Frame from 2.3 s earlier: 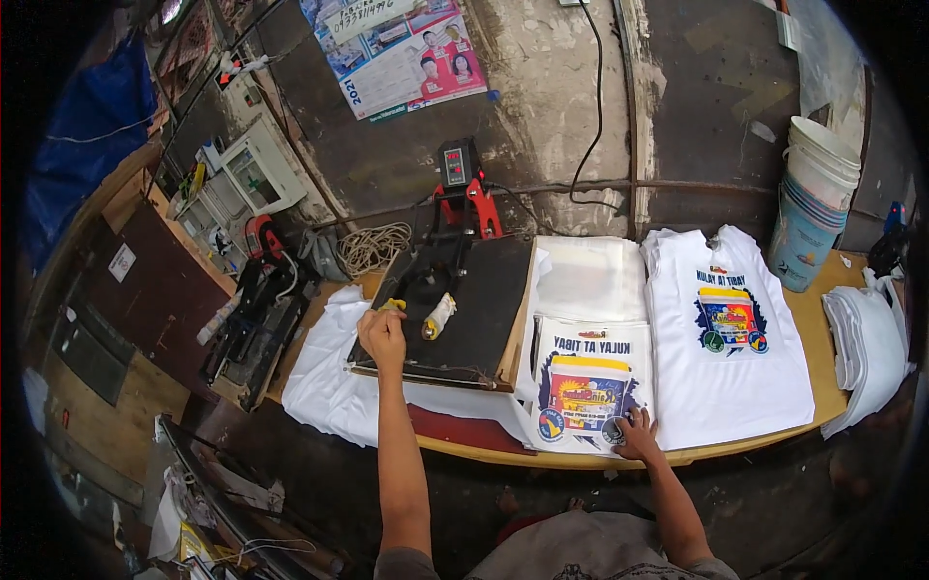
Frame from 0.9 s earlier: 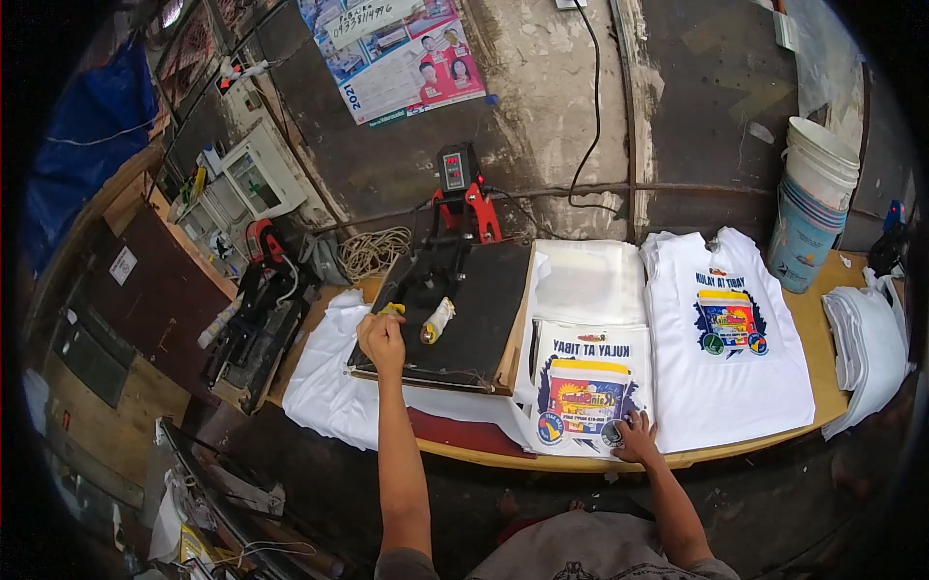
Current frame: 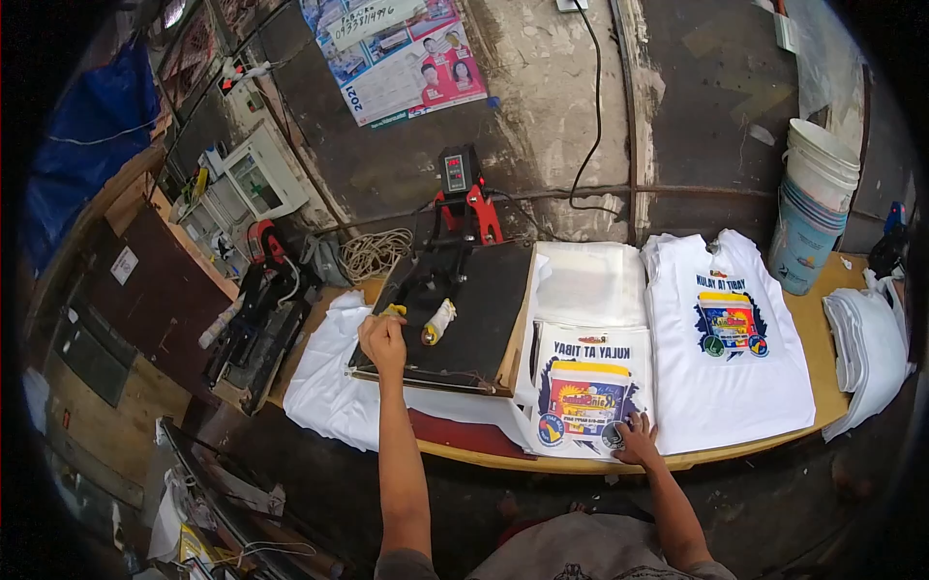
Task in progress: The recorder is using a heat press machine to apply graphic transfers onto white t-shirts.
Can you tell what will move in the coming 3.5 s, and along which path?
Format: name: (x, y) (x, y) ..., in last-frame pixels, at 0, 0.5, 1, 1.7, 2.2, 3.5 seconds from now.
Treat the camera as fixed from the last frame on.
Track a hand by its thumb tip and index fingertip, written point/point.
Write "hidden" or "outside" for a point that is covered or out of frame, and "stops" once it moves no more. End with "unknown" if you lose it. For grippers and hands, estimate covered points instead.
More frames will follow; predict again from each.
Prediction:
black heat press lid with lever handle: (444, 313) (441, 317) (437, 316) (409, 308) (404, 311) (404, 315)
left hand: (392, 320)/(400, 324) (399, 321)/(405, 325) (400, 321)/(406, 328) (417, 341)/(416, 324) (429, 361)/(425, 337) (428, 356)/(424, 332)
right hand: (612, 458)/(617, 428) (616, 461)/(623, 429) (618, 462)/(625, 432) (575, 391)/(574, 372) (386, 337)/(398, 321) (388, 327)/(406, 326)

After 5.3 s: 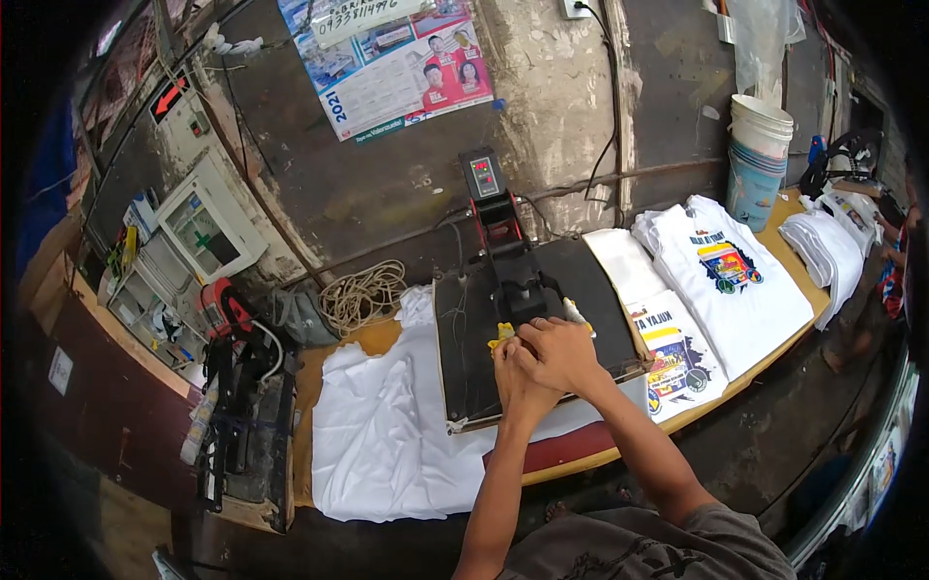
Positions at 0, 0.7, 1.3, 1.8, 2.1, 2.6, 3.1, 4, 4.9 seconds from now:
black heat press lid with lever handle: (531, 328) (534, 326) (534, 325) (544, 322) (546, 316) (545, 315) (535, 322) stops
right hand: (519, 349)/(531, 343) (516, 350)/(529, 342) (518, 351)/(529, 343) (517, 363)/(522, 346) (514, 370)/(517, 346) (515, 366)/(517, 343) (519, 360)/(527, 346) stops

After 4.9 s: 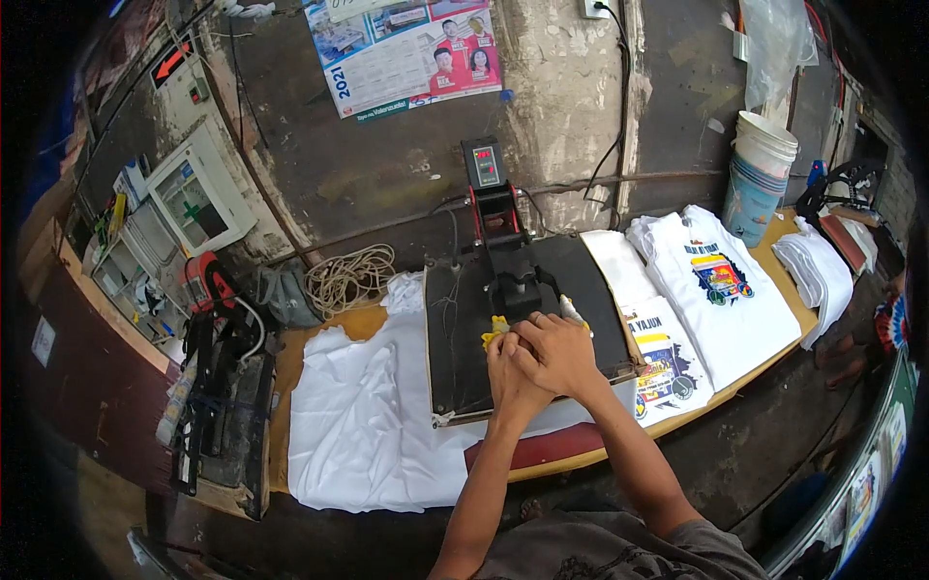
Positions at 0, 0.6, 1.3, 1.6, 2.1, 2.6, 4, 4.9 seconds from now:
black heat press lid with lever handle: (527, 323) (524, 323) (528, 324) (524, 323) (525, 322) (525, 321) (522, 312) (518, 302)
left hand: (565, 365)/(550, 340) (564, 363)/(546, 339) (565, 363)/(549, 341) (563, 361)/(547, 340) (563, 362)/(547, 340) (559, 358)/(545, 339) (560, 338)/(549, 309) (332, 324)/(319, 290)

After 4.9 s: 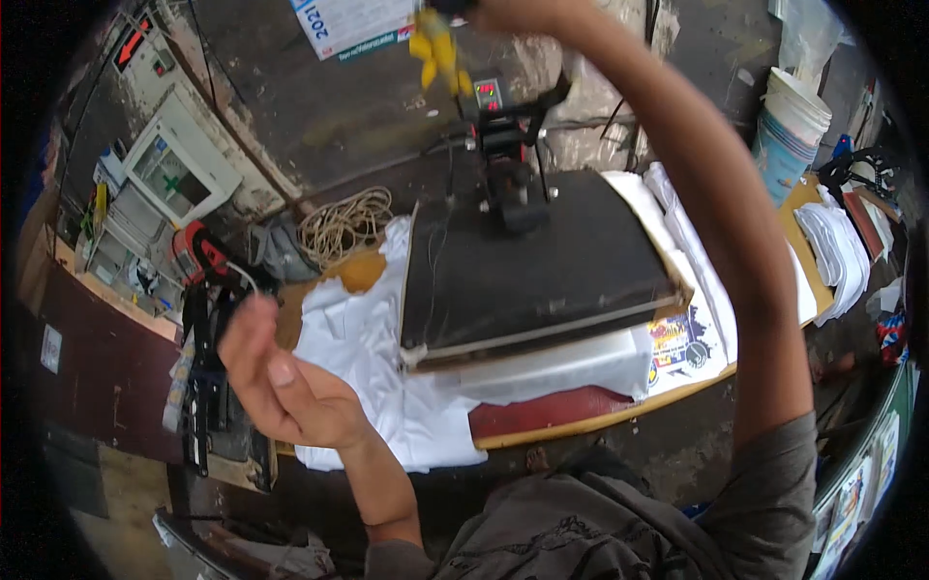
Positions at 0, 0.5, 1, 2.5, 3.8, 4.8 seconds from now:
white transfer paper sheet: (537, 362) (537, 362) (576, 348) (702, 176) (627, 215) (638, 219)
white t-shirt: (540, 381) (540, 381) (540, 381) (540, 381) (540, 381) (564, 350)
left hand: (297, 350)/(278, 307) (477, 403)/(473, 371) (525, 410)/(524, 407) (640, 224)/(639, 221) (676, 384)/(677, 374) (393, 393)/(396, 381)
right hand: (489, 17)/(490, 1) outside (630, 395)/(616, 403) (725, 213)/(722, 205) (618, 255)/(616, 247) (642, 328)/(616, 343)

